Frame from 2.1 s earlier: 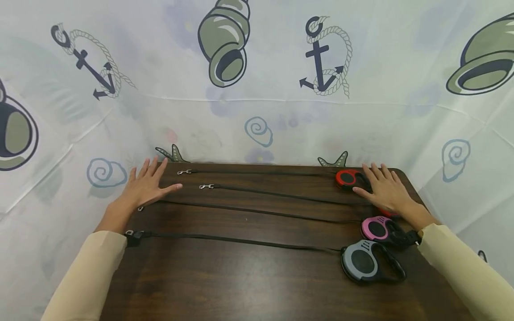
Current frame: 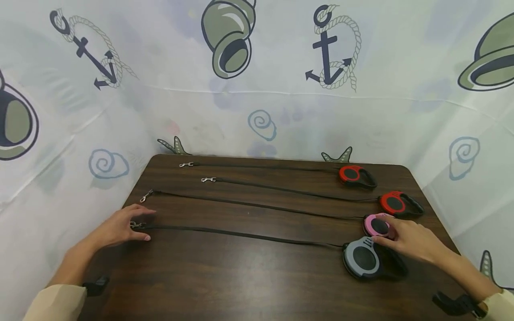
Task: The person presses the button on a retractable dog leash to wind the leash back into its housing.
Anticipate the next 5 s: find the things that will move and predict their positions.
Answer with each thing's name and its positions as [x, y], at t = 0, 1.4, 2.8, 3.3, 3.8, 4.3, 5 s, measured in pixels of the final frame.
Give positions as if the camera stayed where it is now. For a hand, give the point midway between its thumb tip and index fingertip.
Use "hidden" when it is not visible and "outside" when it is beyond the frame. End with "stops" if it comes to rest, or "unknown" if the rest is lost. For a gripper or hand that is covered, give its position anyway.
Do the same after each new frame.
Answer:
gray retractable dog leash: [367, 258] [367, 260] [367, 259] [370, 255] [369, 244] [374, 227] [380, 206]
left hand: [148, 226] [144, 227] [140, 224] [135, 221] [131, 217] [132, 207] [146, 192]
right hand: [367, 228] [367, 243] [364, 245] [368, 243] [369, 236] [372, 218] [383, 191]

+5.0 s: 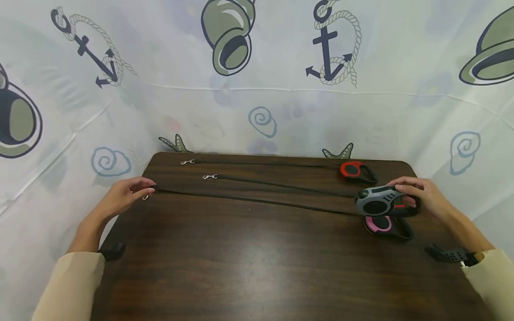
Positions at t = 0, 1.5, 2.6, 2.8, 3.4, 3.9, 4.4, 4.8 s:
gray retractable dog leash: [381, 202] [384, 197] [376, 196] [373, 196] [368, 196] [362, 198] [355, 198] [350, 197]
left hand: [148, 190] [157, 181] [162, 180] [164, 179] [171, 179] [178, 180] [184, 180] [188, 181]
right hand: [384, 187] [391, 183] [376, 186] [373, 187] [368, 187] [363, 188] [356, 189] [352, 188]

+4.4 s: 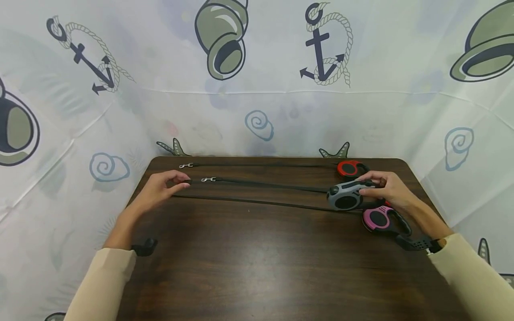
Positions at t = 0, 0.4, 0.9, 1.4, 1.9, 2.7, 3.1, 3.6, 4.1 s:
gray retractable dog leash: [351, 196] [346, 196] [339, 194] [331, 195] [322, 193] [311, 193] [306, 194] [299, 192] [292, 192]
left hand: [182, 183] [185, 184] [194, 184] [205, 184] [215, 185] [224, 187] [229, 189] [240, 188] [248, 188]
right hand: [352, 187] [348, 187] [341, 186] [333, 186] [324, 185] [313, 185] [307, 186] [300, 184] [294, 183]

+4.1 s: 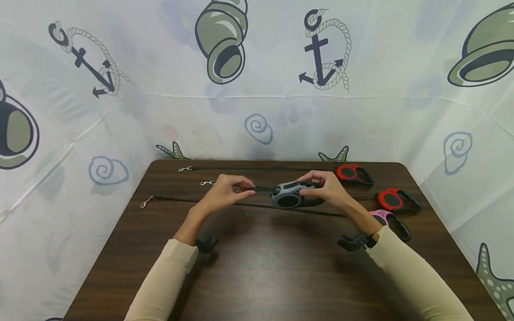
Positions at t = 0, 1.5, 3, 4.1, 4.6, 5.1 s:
gray retractable dog leash: [292, 195] [284, 196] [278, 228] [281, 231] stops
left hand: [247, 192] [259, 195] [258, 220] [263, 226] [262, 225] [249, 217]
right hand: [293, 186] [284, 187] [276, 213] [281, 217] [283, 217] [299, 210]

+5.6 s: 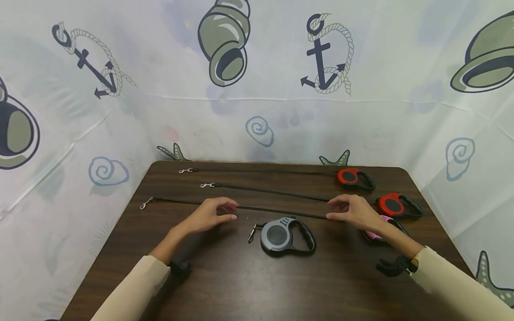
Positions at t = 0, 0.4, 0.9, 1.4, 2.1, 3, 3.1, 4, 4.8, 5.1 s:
left hand: [231, 212] [217, 208] [202, 204] [181, 197] [161, 195] [153, 204] [152, 204] [152, 206] stops
right hand: [321, 210] [336, 211] [351, 214] [362, 216] [369, 222] [369, 226] [368, 226] [371, 227] [374, 227] [375, 226]

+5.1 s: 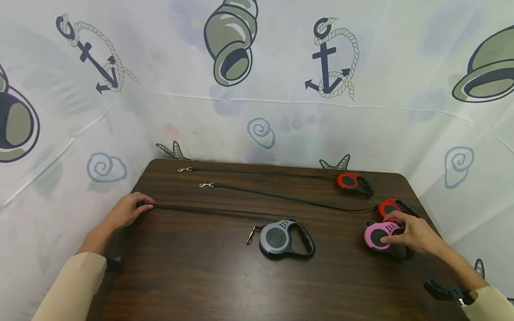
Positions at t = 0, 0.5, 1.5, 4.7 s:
pink retractable dog leash: [383, 236] [385, 235] [398, 223] [402, 210]
right hand: [375, 231] [378, 228] [397, 216] [407, 197]

